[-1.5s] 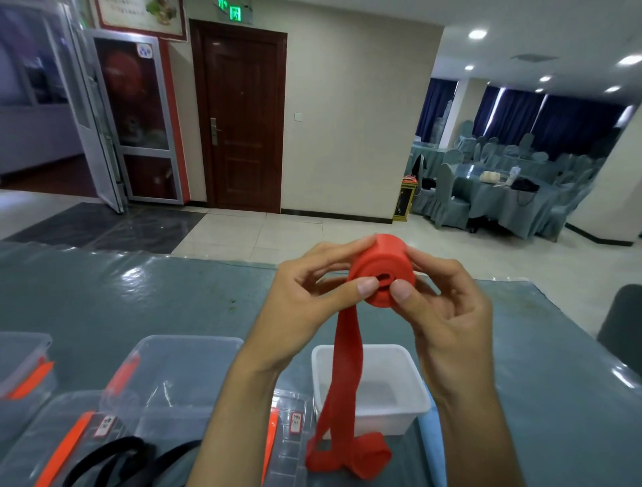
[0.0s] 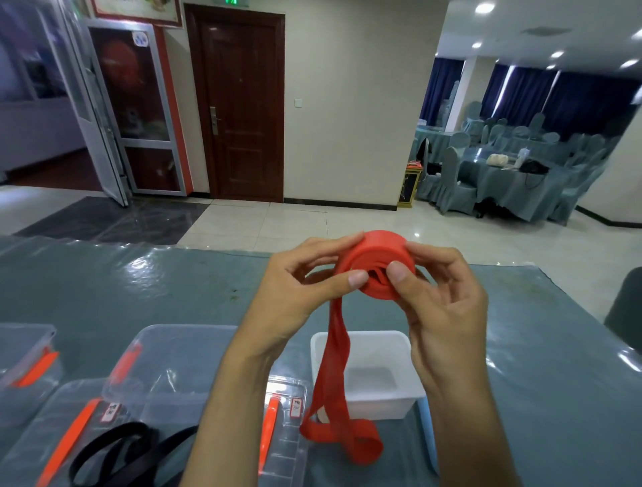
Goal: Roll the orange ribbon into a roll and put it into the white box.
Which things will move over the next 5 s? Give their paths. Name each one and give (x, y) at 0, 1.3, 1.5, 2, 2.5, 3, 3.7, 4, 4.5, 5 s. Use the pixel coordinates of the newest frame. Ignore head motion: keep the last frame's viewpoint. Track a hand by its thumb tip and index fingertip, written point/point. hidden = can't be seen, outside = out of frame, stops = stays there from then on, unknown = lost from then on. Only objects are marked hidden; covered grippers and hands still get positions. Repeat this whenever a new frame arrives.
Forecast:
orange ribbon: (369, 281) (386, 277) (382, 280) (387, 277) (383, 290) (370, 288) (374, 287) (361, 289) (382, 294) (359, 290)
left hand: (365, 271)/(361, 227) (377, 265)/(360, 222) (372, 266)/(352, 221) (377, 264)/(374, 228) (379, 259)/(365, 214) (363, 263)/(348, 217) (372, 272)/(345, 212) (359, 263)/(328, 215) (376, 274)/(362, 232) (342, 261)/(337, 236)
right hand: (386, 269)/(406, 246) (414, 261)/(422, 230) (397, 269)/(416, 240) (405, 270)/(426, 238) (427, 264)/(427, 262) (406, 268)/(416, 267) (403, 268)/(422, 237) (393, 277)/(409, 257) (409, 277)/(429, 232) (378, 284)/(400, 241)

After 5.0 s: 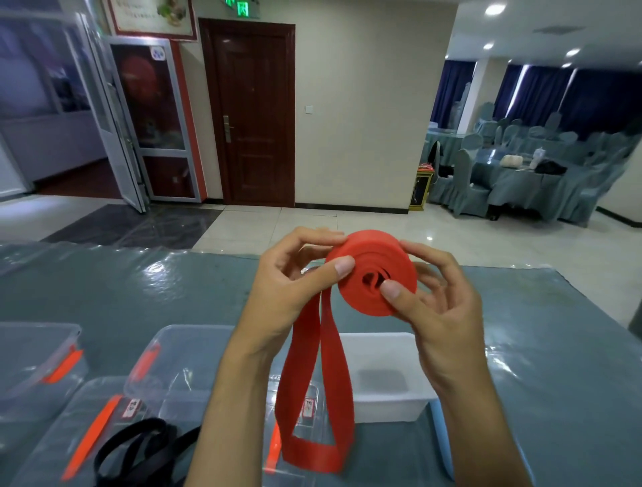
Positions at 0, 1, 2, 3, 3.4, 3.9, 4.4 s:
orange ribbon: (365, 285) (361, 295) (362, 306) (353, 314) (348, 312) (354, 298) (384, 291)
left hand: (349, 258)/(343, 235) (351, 267)/(351, 247) (357, 303)/(347, 276) (341, 301)/(335, 281) (338, 290)/(337, 258) (328, 325)/(327, 295) (304, 395)/(317, 366)
right hand: (382, 280)/(404, 239) (394, 270)/(401, 237) (384, 292)/(401, 267) (367, 304)/(382, 255) (367, 303)/(390, 276) (358, 298)/(387, 244) (387, 283)/(425, 252)

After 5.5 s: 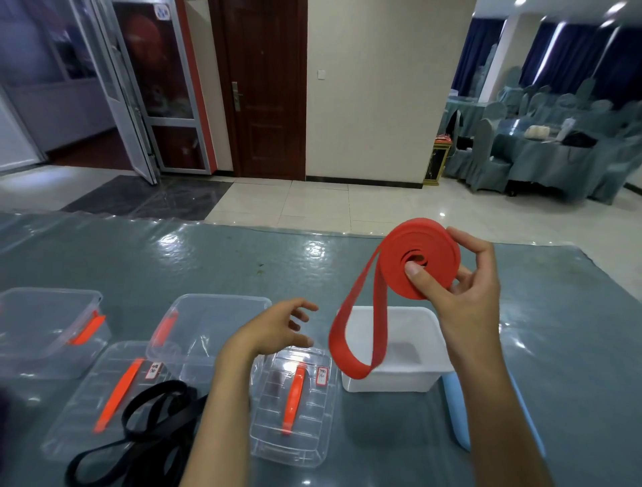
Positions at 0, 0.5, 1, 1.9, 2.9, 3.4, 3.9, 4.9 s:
orange ribbon: (409, 267) (376, 290) (377, 282) (372, 282) (384, 298) (379, 305) (385, 301) (393, 283)
left hand: (313, 342)/(318, 312) (357, 277)/(359, 247) (357, 283)/(338, 260) (345, 263)/(348, 239) (366, 282)/(368, 243) (369, 282)/(365, 253) (370, 287)/(363, 247) (352, 271)/(344, 276)
right hand: (410, 262)/(452, 227) (379, 297)/(398, 237) (377, 284)/(410, 227) (403, 265)/(414, 238) (403, 296)/(425, 259) (392, 310)/(412, 259) (390, 305)/(413, 247) (392, 276)/(426, 254)

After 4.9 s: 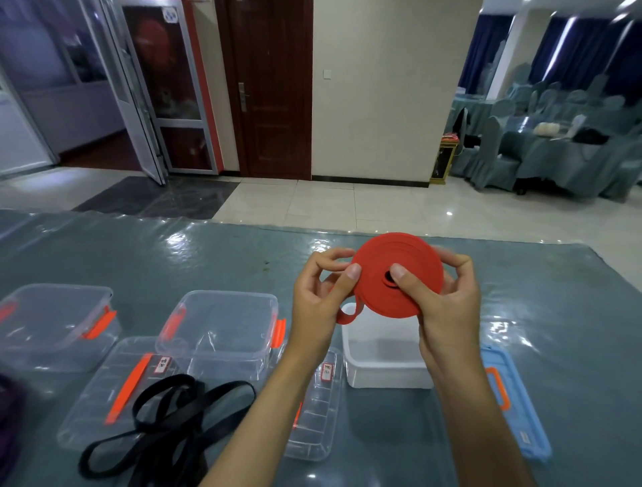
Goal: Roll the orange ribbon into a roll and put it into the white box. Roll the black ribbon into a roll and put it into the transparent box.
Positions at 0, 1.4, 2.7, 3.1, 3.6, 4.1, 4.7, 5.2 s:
orange ribbon: (395, 276) (397, 331) (389, 347) stops
left hand: (355, 265)/(348, 270) (372, 322)/(358, 311) (379, 344)/(372, 339) (378, 345)/(370, 340) (384, 360)/(387, 354) (366, 374)/(376, 363) outside (213, 447)/(217, 445)
right hand: (394, 269)/(429, 248) (415, 342)/(422, 309) (393, 348)/(395, 349) (389, 351)/(394, 355) (420, 365)/(421, 364) (440, 388)/(430, 369) outside/(372, 478) (291, 461)/(286, 452)

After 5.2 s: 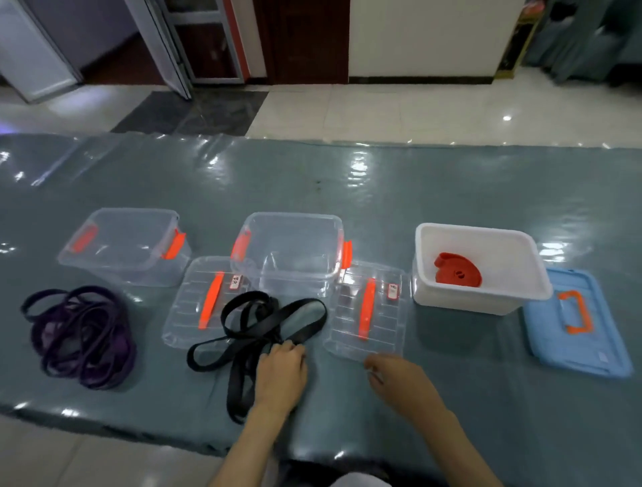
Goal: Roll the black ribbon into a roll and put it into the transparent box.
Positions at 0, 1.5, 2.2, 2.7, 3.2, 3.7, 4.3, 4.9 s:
black ribbon: (253, 339) (274, 345) (262, 323) (253, 320) (249, 321) (255, 327) (259, 324) (260, 318)
left hand: (301, 354)/(303, 352) (203, 303)/(206, 303) (231, 249)/(236, 227) (218, 218)/(205, 187) (202, 213)/(214, 213) (235, 239)/(226, 222) (236, 236)/(244, 215) (243, 229)/(247, 207)
right hand: (374, 369)/(366, 361) (299, 288)/(301, 284) (225, 223)/(225, 223) (232, 204)/(230, 182) (235, 216)/(228, 209) (238, 217)/(239, 213) (251, 218)/(251, 223) (236, 207)/(254, 202)

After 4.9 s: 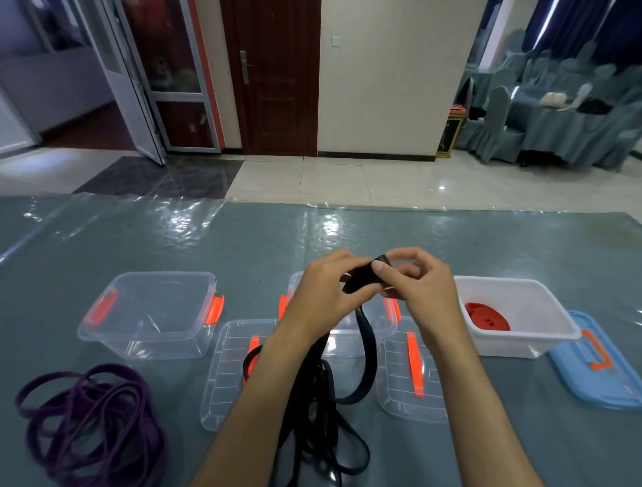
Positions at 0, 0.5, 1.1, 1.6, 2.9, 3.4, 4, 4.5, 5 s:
black ribbon: (326, 382) (321, 359) (327, 356) (327, 345) (322, 337) (323, 334) (324, 324) (329, 331) (325, 328)
left hand: (376, 284)/(376, 263) (370, 256)/(356, 242) (365, 261)/(361, 245) (360, 251)/(364, 233) (362, 246)/(359, 227) (369, 251)/(354, 232) (343, 233)/(342, 225) (355, 244)/(354, 226) (351, 240)/(346, 218)
right hand: (374, 264)/(383, 258) (372, 241)/(369, 256) (381, 240)/(368, 257) (379, 241)/(382, 227) (377, 229)/(383, 220) (376, 235)/(382, 226) (357, 247)/(369, 225) (375, 243)/(380, 245) (366, 240)/(374, 239)

